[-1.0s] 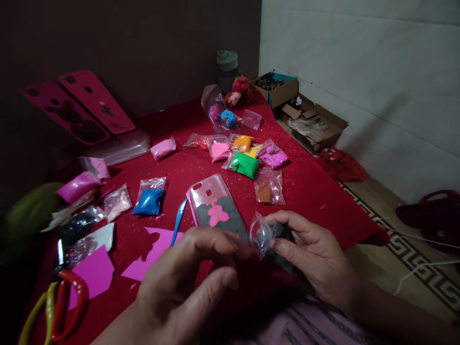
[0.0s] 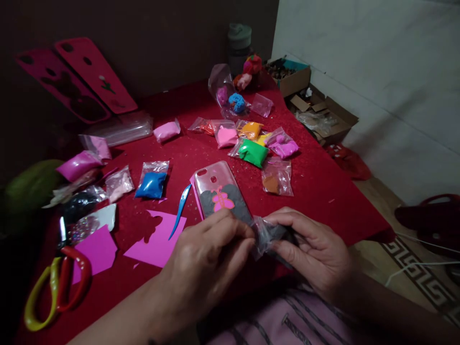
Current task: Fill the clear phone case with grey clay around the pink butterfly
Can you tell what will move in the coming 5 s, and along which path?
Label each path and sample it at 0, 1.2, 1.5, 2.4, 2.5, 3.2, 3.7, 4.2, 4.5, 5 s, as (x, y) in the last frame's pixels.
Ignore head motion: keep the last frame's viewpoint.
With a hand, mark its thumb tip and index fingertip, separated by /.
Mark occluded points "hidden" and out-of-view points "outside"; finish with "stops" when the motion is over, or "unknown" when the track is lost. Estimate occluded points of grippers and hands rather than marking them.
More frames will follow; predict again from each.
plastic bag of grey clay: (274, 237) (271, 236) (273, 234) (290, 217) (307, 200) (303, 199) stops
small piece of grey clay: hidden hidden hidden (231, 225) (233, 226) (248, 245) (246, 249) (256, 220) (242, 227) (231, 226)
left hand: (246, 236)/(253, 247) (245, 242)/(248, 256) (249, 230)/(246, 246) (229, 219)/(236, 232) (230, 220)/(239, 229) (248, 239)/(260, 258) (251, 245)/(254, 259) (234, 228)/(238, 221) (240, 234)/(243, 231) (226, 229)/(233, 234)
right hand: (272, 241)/(264, 229) (270, 239)/(262, 226) (270, 237)/(264, 226) (291, 219)/(286, 198) (304, 205)/(300, 184) (250, 237)/(244, 262) (240, 248)/(250, 272) (255, 217)/(247, 234) (242, 227)/(245, 252) (230, 225)/(245, 256)

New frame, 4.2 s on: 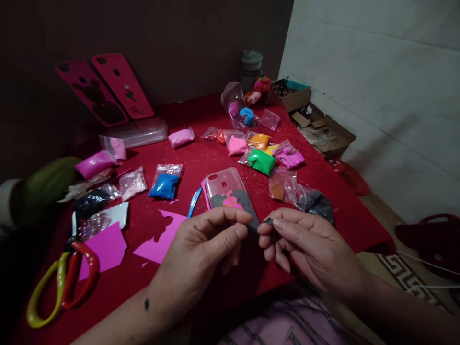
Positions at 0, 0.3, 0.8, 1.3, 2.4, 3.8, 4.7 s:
small piece of grey clay: (269, 221) (256, 227) (247, 225) (244, 197) (231, 188) (225, 196) (226, 193)
left hand: (250, 226)/(252, 222) (255, 233)/(257, 230) (242, 228)/(248, 233) (224, 205)/(227, 208) (203, 199)/(215, 193) (200, 204)/(214, 198) (199, 204)/(213, 200)
right hand: (269, 218)/(259, 234) (257, 227)/(258, 252) (246, 224)/(259, 254) (248, 195)/(246, 209) (254, 197)/(231, 189) (231, 197)/(229, 201) (230, 190)/(228, 195)

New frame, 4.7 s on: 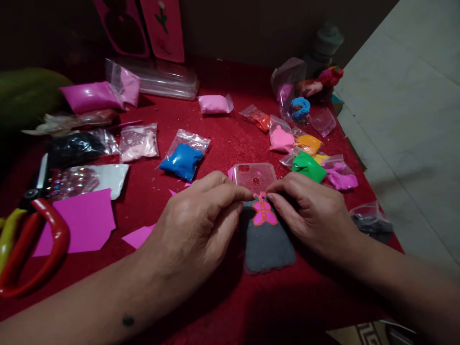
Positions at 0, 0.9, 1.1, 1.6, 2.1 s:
left hand: (239, 204)/(256, 204) (240, 206)/(257, 207) (254, 215)/(287, 217) (231, 192)/(247, 186) (226, 185)/(229, 185)
right hand: (273, 194)/(268, 199) (281, 202)/(267, 202) (281, 206)/(265, 193) (299, 184)/(290, 189) (297, 180)/(284, 175)

